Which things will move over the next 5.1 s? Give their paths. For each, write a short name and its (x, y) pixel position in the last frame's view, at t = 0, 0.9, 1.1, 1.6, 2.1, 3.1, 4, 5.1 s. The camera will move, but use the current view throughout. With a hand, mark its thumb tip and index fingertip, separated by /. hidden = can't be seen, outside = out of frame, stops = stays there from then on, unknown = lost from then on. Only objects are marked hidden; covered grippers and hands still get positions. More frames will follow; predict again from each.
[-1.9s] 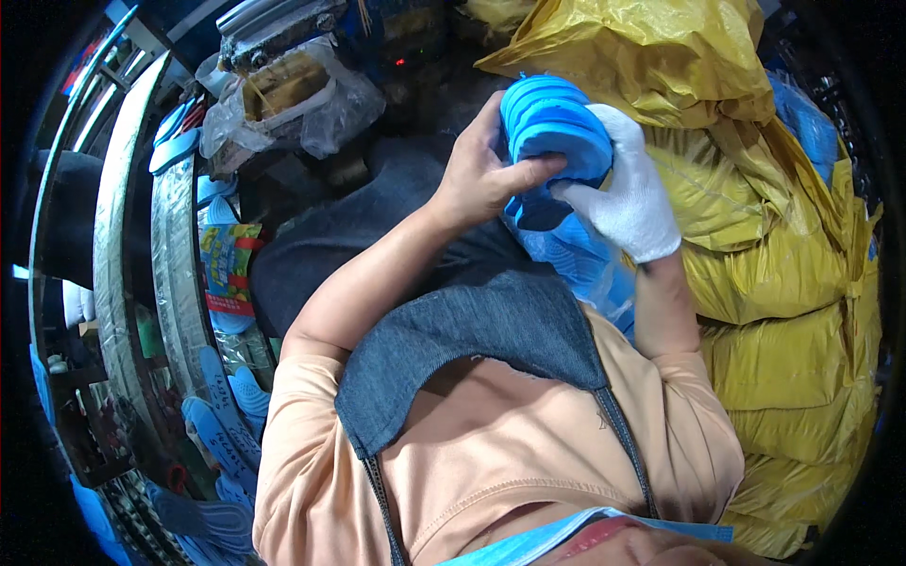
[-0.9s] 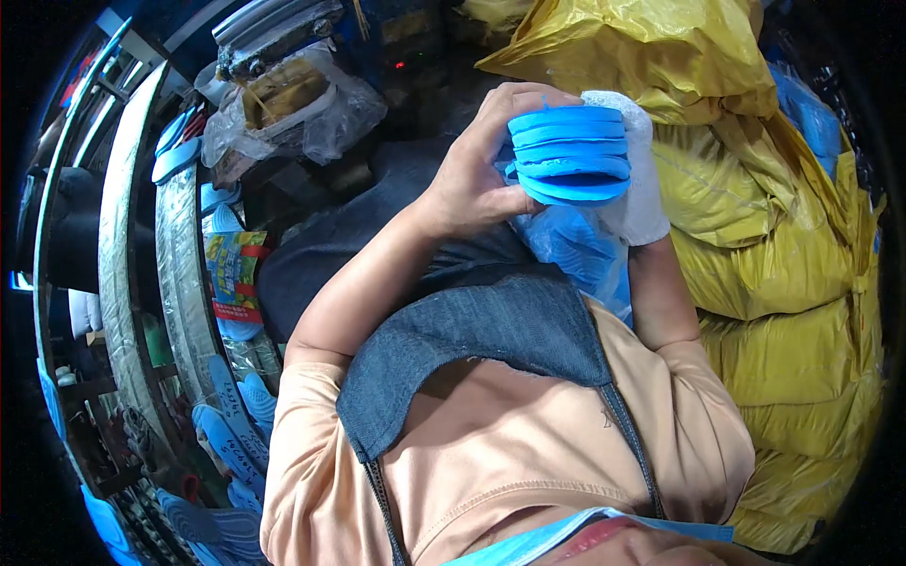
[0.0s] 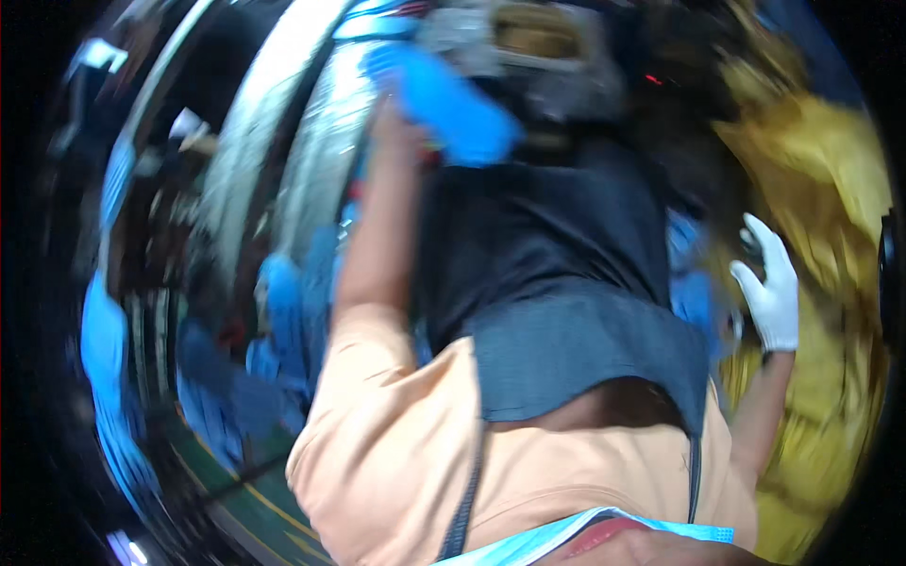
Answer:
stack of blue insoles: (446, 106) (350, 114) stops
stack of blue insoles: hidden (743, 391) (743, 391) (743, 391) (744, 379) (767, 406) (823, 289) (792, 243)
left hand: (397, 73)/(416, 74) (390, 68)/(372, 76) (388, 68)/(369, 76) (388, 61)/(372, 67) (376, 68)/(365, 75) (586, 34)/(585, 22) (801, 280)/(793, 239) (755, 209)/(760, 193)
right hand: (737, 274)/(749, 222) (699, 362)/(696, 365) (697, 348)/(696, 352) (701, 344)/(701, 347) (703, 340)/(703, 344) (752, 419)/(749, 405) (804, 297)/(783, 249) (766, 241)/(802, 209)

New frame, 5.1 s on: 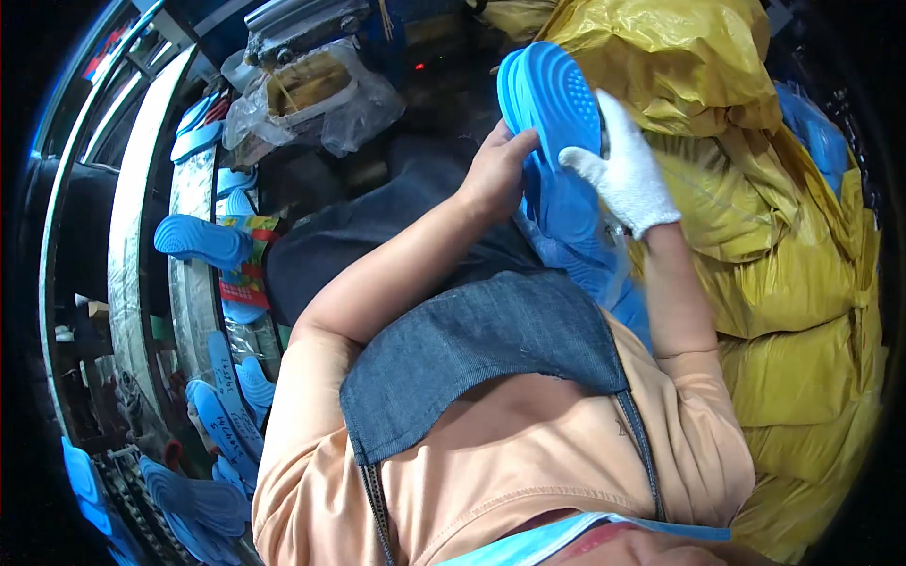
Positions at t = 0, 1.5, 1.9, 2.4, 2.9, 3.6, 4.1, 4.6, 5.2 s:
stack of blue insoles: (202, 241) (202, 241) (202, 241) (202, 241) (202, 241) (194, 230) (165, 228) stops
stack of blue insoles: (552, 134) (524, 112) (501, 125) (369, 153) (225, 271) (209, 303) (200, 298) stops
blue insole: hidden hidden hidden hidden hidden hidden hidden (305, 65) (298, 23)
left hand: (538, 128)/(543, 110) (478, 57)/(498, 61) (424, 78)/(496, 79) unknown
right hand: (564, 151)/(598, 95) (672, 322)/(673, 322) (677, 194)/(660, 166) (354, 160)/(388, 83) (210, 207)/(215, 185) (192, 218)/(191, 198) (238, 122)/(216, 114) outside (273, 2)/(271, 11)

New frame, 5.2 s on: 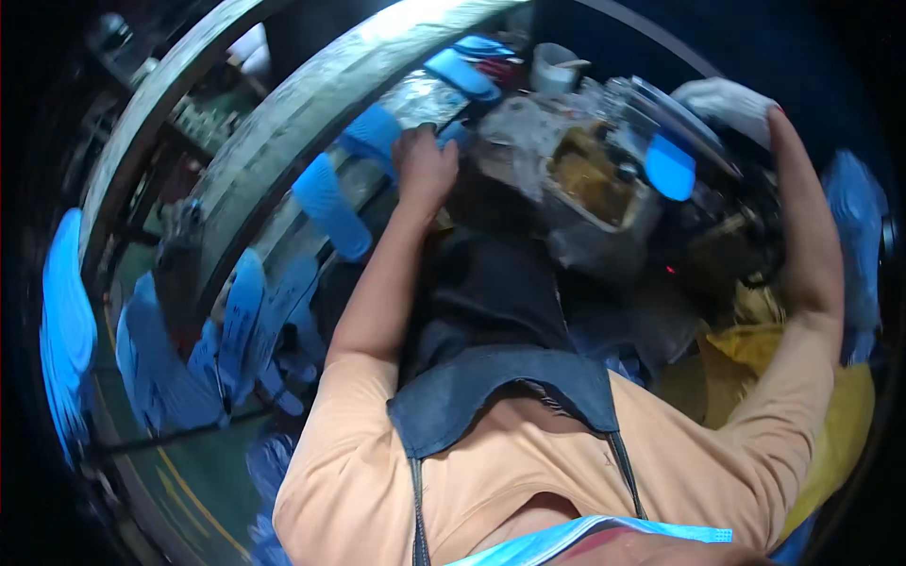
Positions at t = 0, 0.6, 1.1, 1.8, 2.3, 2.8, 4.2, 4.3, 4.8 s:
blue insole: (670, 160) outside outside outside outside outside outside outside hidden
blue insole: hidden hidden hidden (381, 152) (647, 248) (672, 170) outside outside hidden
left hand: (450, 144)/(435, 135) (417, 142)/(378, 126) (412, 142)/(377, 124) (378, 147)/(360, 121) (612, 222)/(659, 197) (478, 174)/(464, 152) (340, 202)/(307, 188) (339, 201)/(309, 185) (353, 193)/(371, 167)
right hand: (675, 105)/(659, 100) outside outside outside (752, 99)/(750, 70) (690, 110)/(672, 101) outside outside outside

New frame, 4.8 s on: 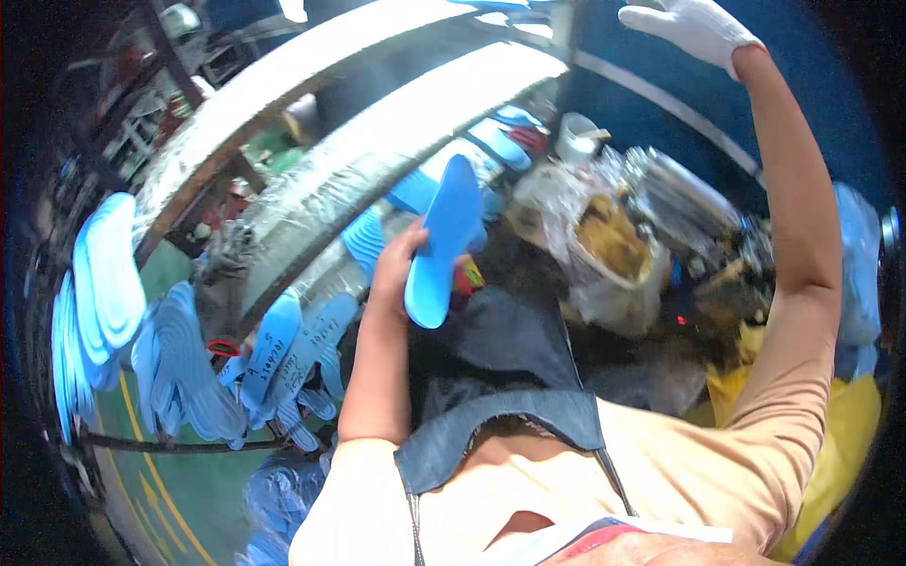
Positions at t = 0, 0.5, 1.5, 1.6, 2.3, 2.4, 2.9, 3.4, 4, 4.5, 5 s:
blue insole: (443, 241) (663, 254) (594, 24) (561, 7) (426, 3) stops
blue insole: hidden hidden hidden hidden hidden (438, 205) (540, 254) (629, 282) (665, 298) (683, 301) (688, 271)
left hand: (429, 234)/(441, 214) (657, 230)/(678, 252) (453, 206)/(422, 190) (449, 205)/(420, 189) (438, 209)/(411, 186) (434, 204)/(408, 180) (516, 278)/(536, 225) (638, 232)/(639, 229) (688, 223)/(665, 214) (686, 242)/(697, 233) (693, 211)/(705, 198)
right hand: (630, 14)/outside (724, 151)/(717, 136) outside/(596, 0) outside outside outside (572, 196)/(565, 191) (656, 236)/(649, 216) (694, 295)/(699, 251) (720, 284)/(713, 252) (821, 241)/(814, 208)

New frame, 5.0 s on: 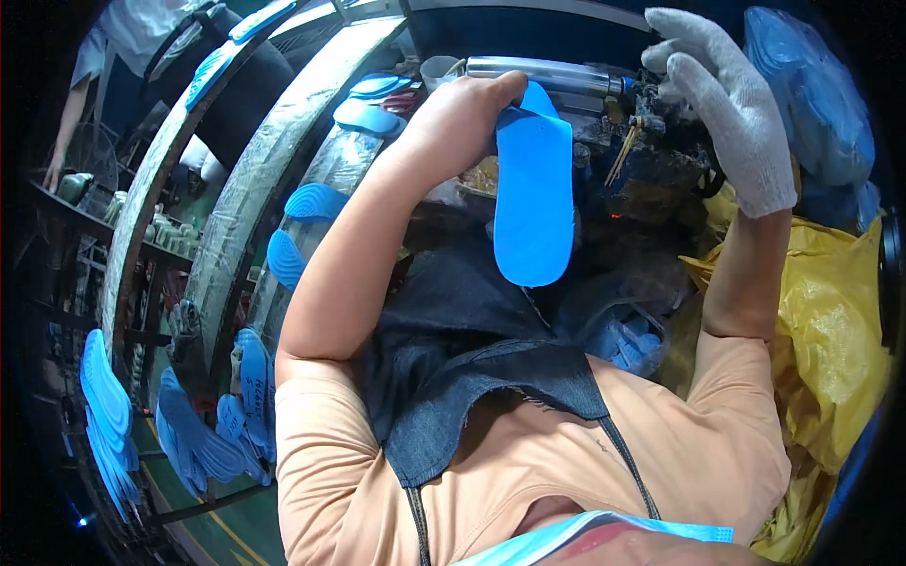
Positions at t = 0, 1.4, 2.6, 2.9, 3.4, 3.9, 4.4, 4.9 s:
blue insole: (534, 187) (542, 77) (167, 164) stops
blue insole: hidden hidden hidden hidden (300, 276) (523, 215) (557, 118) (551, 66)
left hand: (505, 119)/(513, 97) (431, 241)/(436, 229) (343, 262)/(341, 252) (296, 276)/(266, 275) (284, 286)/(273, 287) (485, 205)/(548, 193) (390, 199)/(372, 191) (353, 213)/(319, 210)
right hand: (676, 61)/(653, 24) (524, 58)/(522, 57) (169, 94)/(171, 82) (165, 204)/(111, 175) (214, 173)/(166, 140) (517, 30)/outside (533, 67)/(523, 71) (526, 62)/(527, 71)

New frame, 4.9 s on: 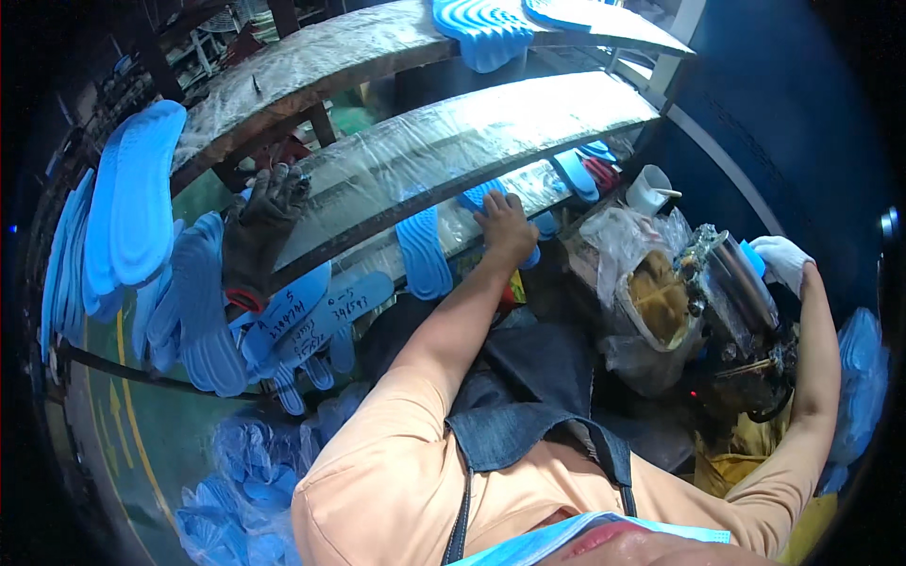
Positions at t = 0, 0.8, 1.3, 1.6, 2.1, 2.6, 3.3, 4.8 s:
blue insole: (752, 259) (753, 225) (557, 85) (377, 62) (441, 24) (400, 28) stops
blue insole: hidden hidden hidden hidden hidden (533, 225) (719, 307) (349, 47)
left hand: (532, 226)/(504, 195) (516, 218)/(498, 187) (495, 232)/(472, 202) (494, 229)/(480, 200) (496, 225)/(486, 196) (516, 218)/(551, 191) (682, 293)/(685, 302) (426, 238)/(413, 216)
right hand: (754, 252)/(748, 256) (756, 221)/(752, 213) outside outside outside outside (763, 247)/(757, 232) outside

